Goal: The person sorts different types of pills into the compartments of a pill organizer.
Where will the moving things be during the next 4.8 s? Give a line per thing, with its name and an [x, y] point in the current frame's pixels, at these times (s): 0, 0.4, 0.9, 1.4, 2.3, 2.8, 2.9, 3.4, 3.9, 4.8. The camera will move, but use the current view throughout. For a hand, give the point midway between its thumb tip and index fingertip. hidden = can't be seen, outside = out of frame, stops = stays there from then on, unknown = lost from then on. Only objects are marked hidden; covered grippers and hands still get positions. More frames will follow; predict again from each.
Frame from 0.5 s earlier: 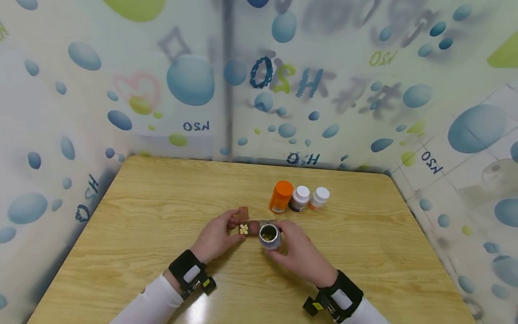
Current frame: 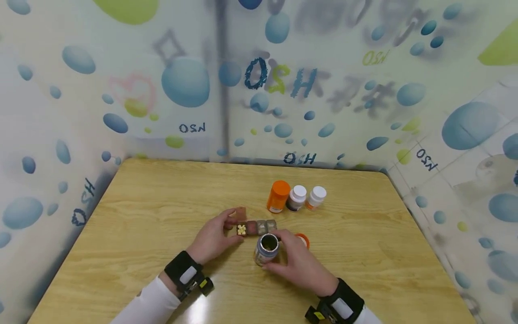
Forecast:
gray bottle cap with orange rim: [303, 239] [303, 239] [293, 239] [277, 239] [269, 242] [268, 245] stops
left hand: [245, 222] [253, 221] [276, 250] stops
right hand: [273, 250] [305, 236] [297, 239] [281, 240] [271, 244] [271, 247] stops

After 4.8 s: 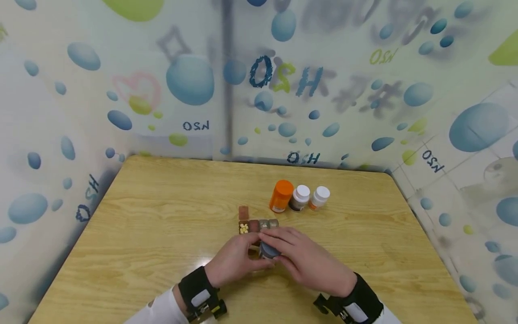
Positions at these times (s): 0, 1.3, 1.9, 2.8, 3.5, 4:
gray pill bottle: [267, 253] [268, 252] [270, 231] [258, 197] stops
gray bottle cap with orange rim: [270, 248] [271, 245] [277, 222] [260, 186] stops
left hand: [280, 250] [279, 250] [267, 230] [246, 217] [247, 222] [247, 223]
right hand: [274, 249] [271, 246] [276, 221] [264, 187] [256, 217] [252, 224]

